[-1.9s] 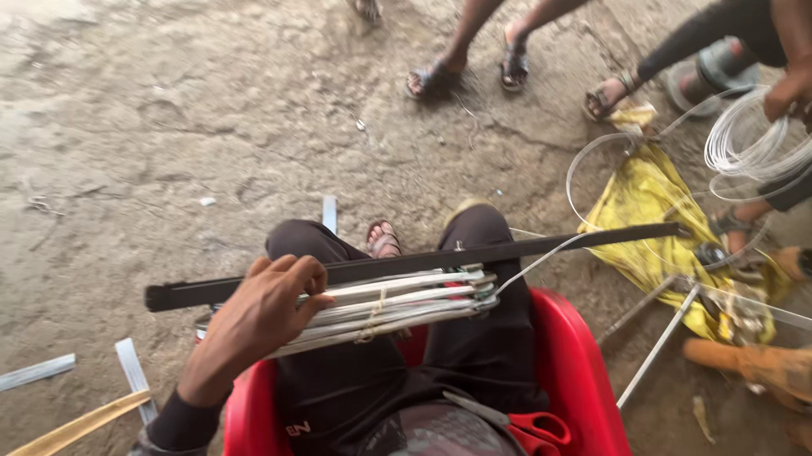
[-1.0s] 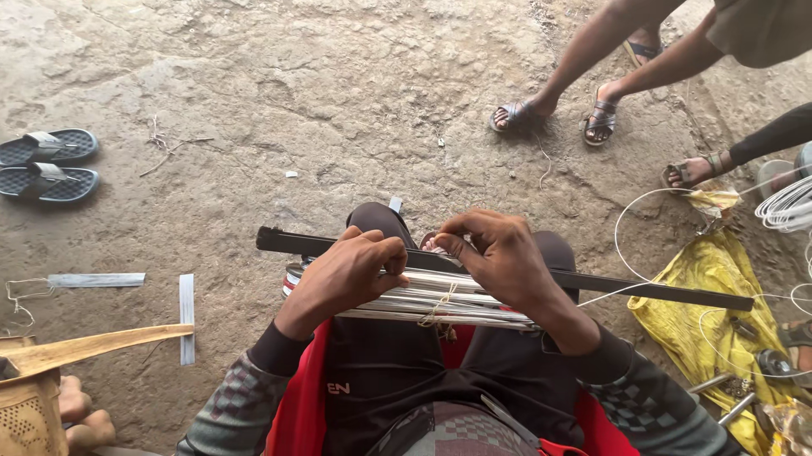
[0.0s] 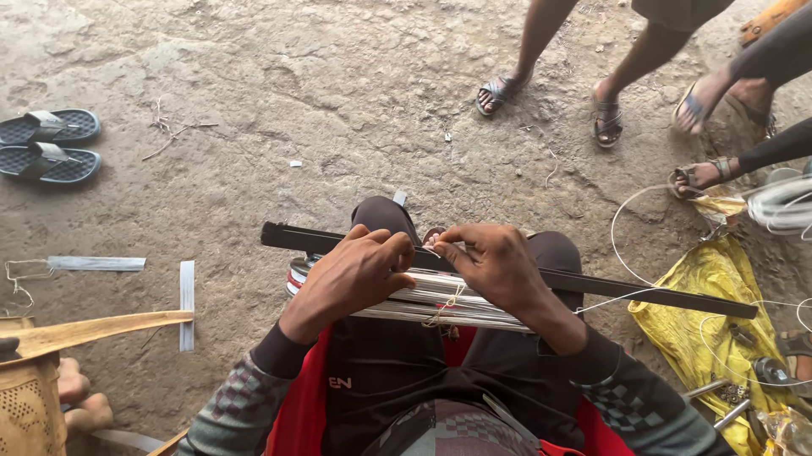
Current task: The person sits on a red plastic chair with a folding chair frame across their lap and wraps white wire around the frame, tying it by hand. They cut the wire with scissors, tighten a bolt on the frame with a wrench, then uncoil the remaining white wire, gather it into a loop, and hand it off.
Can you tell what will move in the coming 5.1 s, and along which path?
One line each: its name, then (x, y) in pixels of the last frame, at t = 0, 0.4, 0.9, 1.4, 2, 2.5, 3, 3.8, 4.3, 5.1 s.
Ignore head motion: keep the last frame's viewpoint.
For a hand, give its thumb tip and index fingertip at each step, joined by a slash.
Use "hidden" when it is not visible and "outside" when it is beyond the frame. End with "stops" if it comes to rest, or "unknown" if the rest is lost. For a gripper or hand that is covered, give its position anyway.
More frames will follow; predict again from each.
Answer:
black metal frame wound with white wire: (450, 281) (451, 281) (452, 282) (463, 285) (472, 286) (469, 287) (468, 291) (472, 287) (468, 290) (464, 287)
thin off-white tying string: (425, 251) (440, 272) (416, 279) (420, 281) (425, 283) (421, 283) hidden hidden (427, 279) (434, 304)
left hand: (416, 285)/(401, 264) (414, 288)/(399, 265) (417, 291)/(404, 271) (415, 296)/(408, 298) (424, 274)/(420, 254) (424, 266)/(415, 243) (425, 301)/(423, 304) (426, 294)/(441, 267) (424, 277)/(426, 255) (406, 259)/(388, 266)
right hand: (438, 250)/(438, 242) (457, 263)/(458, 257) (420, 278)/(422, 273) (424, 277)/(420, 283) (432, 289)/(425, 283) (431, 296)/(418, 285) (424, 293)/(419, 300) (434, 304)/(431, 295) (428, 280)/(426, 272) (443, 349)/(458, 349)

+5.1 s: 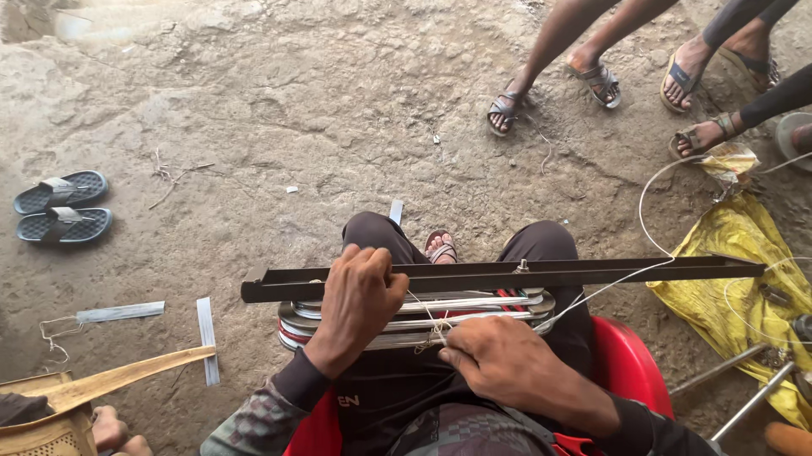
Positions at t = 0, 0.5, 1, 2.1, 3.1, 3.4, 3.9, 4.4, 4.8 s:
thin off-white tying string: (426, 312) (426, 323) (427, 290) (433, 282) (433, 279) (452, 271) (421, 296) stops
left hand: (394, 272)/(377, 281) (413, 321)/(402, 316) (430, 277)/(422, 276) (420, 316)/(433, 307) (420, 310)/(425, 298) (417, 304)/(413, 290) (416, 300)/(411, 285) (412, 294)/(412, 288) (415, 299)/(412, 292)
right hand: (440, 355)/(457, 353) (434, 339)/(450, 350) (415, 312)/(429, 296) (442, 255)/(450, 260) (441, 261)/(453, 252) (466, 335)/(472, 321) (425, 301)/(423, 292) (422, 302)/(437, 299) (431, 301)/(437, 294)

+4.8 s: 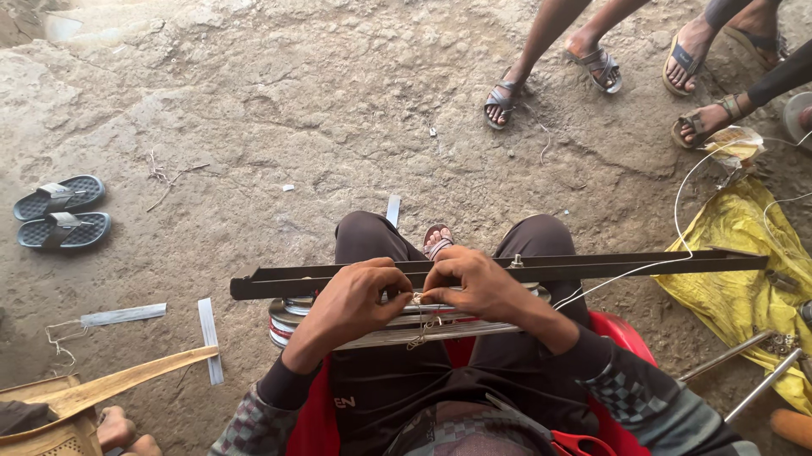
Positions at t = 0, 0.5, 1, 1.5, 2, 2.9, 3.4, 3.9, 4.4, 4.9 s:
black metal frame wound with white wire: (450, 286) (446, 292) (465, 289) (447, 287) (442, 289) (451, 279) (449, 281) (464, 264) (482, 260) (498, 259)
red-handled scissors: (551, 436) (551, 436) (552, 448) (595, 441) (512, 343) (544, 443) (539, 436) stops
thin off-white tying string: (417, 299) (416, 307) (469, 263) (460, 271) (447, 264) (458, 265) (468, 317) hidden hidden hidden
left hand: (408, 300)/(406, 293) (399, 319)/(391, 312) (415, 303)/(430, 287) (426, 281)/(434, 269) (431, 270)/(437, 257) (435, 269)/(439, 257) (417, 291)/(432, 258) (392, 223)/(394, 226) (385, 199)/(383, 196) (536, 300)/(537, 263)
right hand: (425, 301)/(431, 294) (433, 297)/(445, 295) outside outside/(600, 435) (517, 387)/(533, 343) outside (493, 339)/(502, 349) (782, 376)/outside (553, 243)/(557, 241) (587, 279)/(589, 267)

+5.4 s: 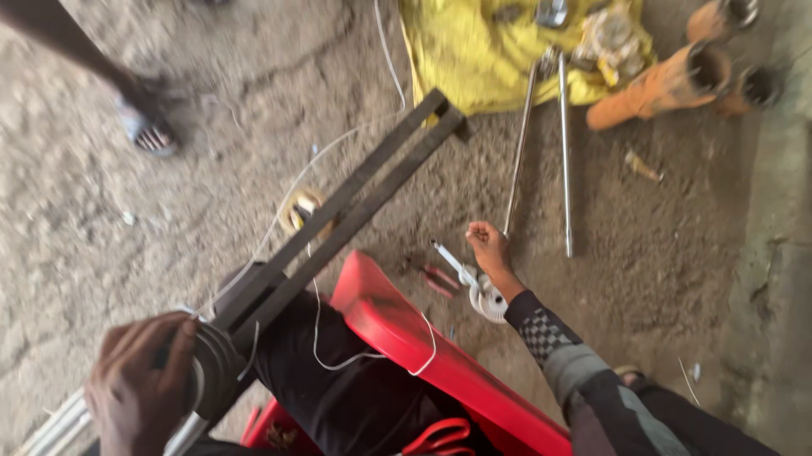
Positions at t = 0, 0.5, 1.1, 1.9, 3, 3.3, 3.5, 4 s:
black metal frame wound with white wire: (222, 336) (223, 345) (232, 347) (201, 375) (193, 379) (199, 369) (216, 354) (224, 372)
red-handled pliers: (434, 277) (421, 267) (464, 287) (313, 294) (301, 229) (451, 277) hidden hidden
left hand: (191, 328)/(188, 319) (207, 324)/(206, 315) (217, 314)/(222, 304) (209, 313)/(213, 301) (206, 313)/(209, 301) (187, 324)/(183, 315) (187, 323)/(181, 315) (209, 322)/(199, 314)
right hand: (463, 225)/(466, 220) (406, 287)/(424, 256) (473, 299)/(466, 298) (335, 300)/(339, 289) (323, 238)/(333, 219) (475, 294)/(459, 280) (463, 299)/(469, 304) (445, 263)/(457, 263)

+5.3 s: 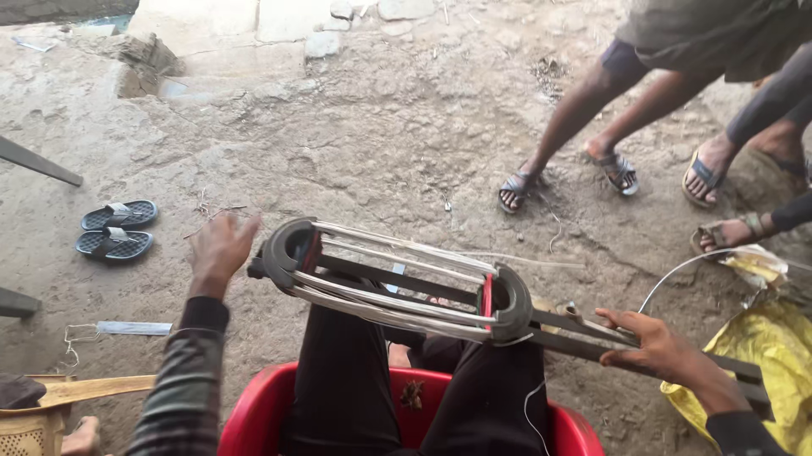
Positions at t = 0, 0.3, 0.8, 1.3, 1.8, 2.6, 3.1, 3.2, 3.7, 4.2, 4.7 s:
black metal frame wound with white wire: (469, 310) (469, 304) (291, 175) (370, 164) (381, 178) (397, 191) (401, 182) (398, 179) (414, 172) (404, 160) (422, 160)
silver wrench: (606, 327) (592, 312) (544, 288) (500, 266) (490, 245) (448, 280) (442, 269) (441, 274) (438, 270) (439, 293) (449, 281)
left hand: (258, 220)/(233, 233) (262, 240)/(279, 240) (130, 51)/(121, 50) (383, 124)/(369, 94) (390, 113)/(391, 98) (394, 113)/(389, 102) (437, 94)/(423, 88) (436, 89)/(426, 86) (441, 76)/(447, 77) (425, 74)/(427, 71) (442, 86)/(442, 86)
right hand: (603, 362)/(594, 317) (604, 354)/(602, 324) (479, 235)/(499, 230) (476, 265)/(493, 264) (481, 288)/(498, 252) (440, 295)/(436, 299) (423, 293)/(427, 298) (429, 300)/(433, 304) (411, 298)/(436, 290) (423, 293)/(446, 276) (437, 279)/(450, 274)

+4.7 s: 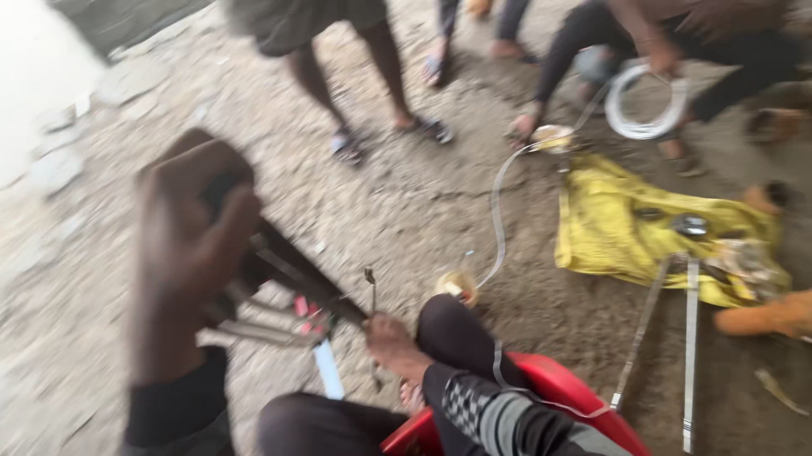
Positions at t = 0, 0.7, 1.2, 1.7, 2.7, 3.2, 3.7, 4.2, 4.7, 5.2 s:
black metal frame wound with white wire: (279, 279) (296, 303) (304, 296) (319, 307) (325, 293) (355, 290) (338, 300) (335, 281) (313, 283) (318, 300)
silver wrench: (374, 323) (375, 340) (366, 348) (400, 330) (366, 370) (386, 335) (391, 334) (380, 363) (374, 352) (378, 351)
left hand: (244, 198)/(244, 194) (271, 233)/(270, 221) (272, 252)/(267, 235) (321, 244)/(310, 229) (322, 211)/(318, 196) (363, 211)/(352, 195) (365, 208)/(354, 193) (304, 211)/(301, 203) (309, 202)/(303, 192) (316, 215)/(309, 205)
right hand: (363, 328)/(370, 314) (364, 336)/(376, 344) (352, 372)/(363, 363) (382, 335)/(375, 329) (354, 342)/(368, 326) (368, 323)/(370, 338) (377, 324)/(385, 335) (366, 348)/(376, 333) (361, 344)/(373, 336) (367, 344)/(380, 359)

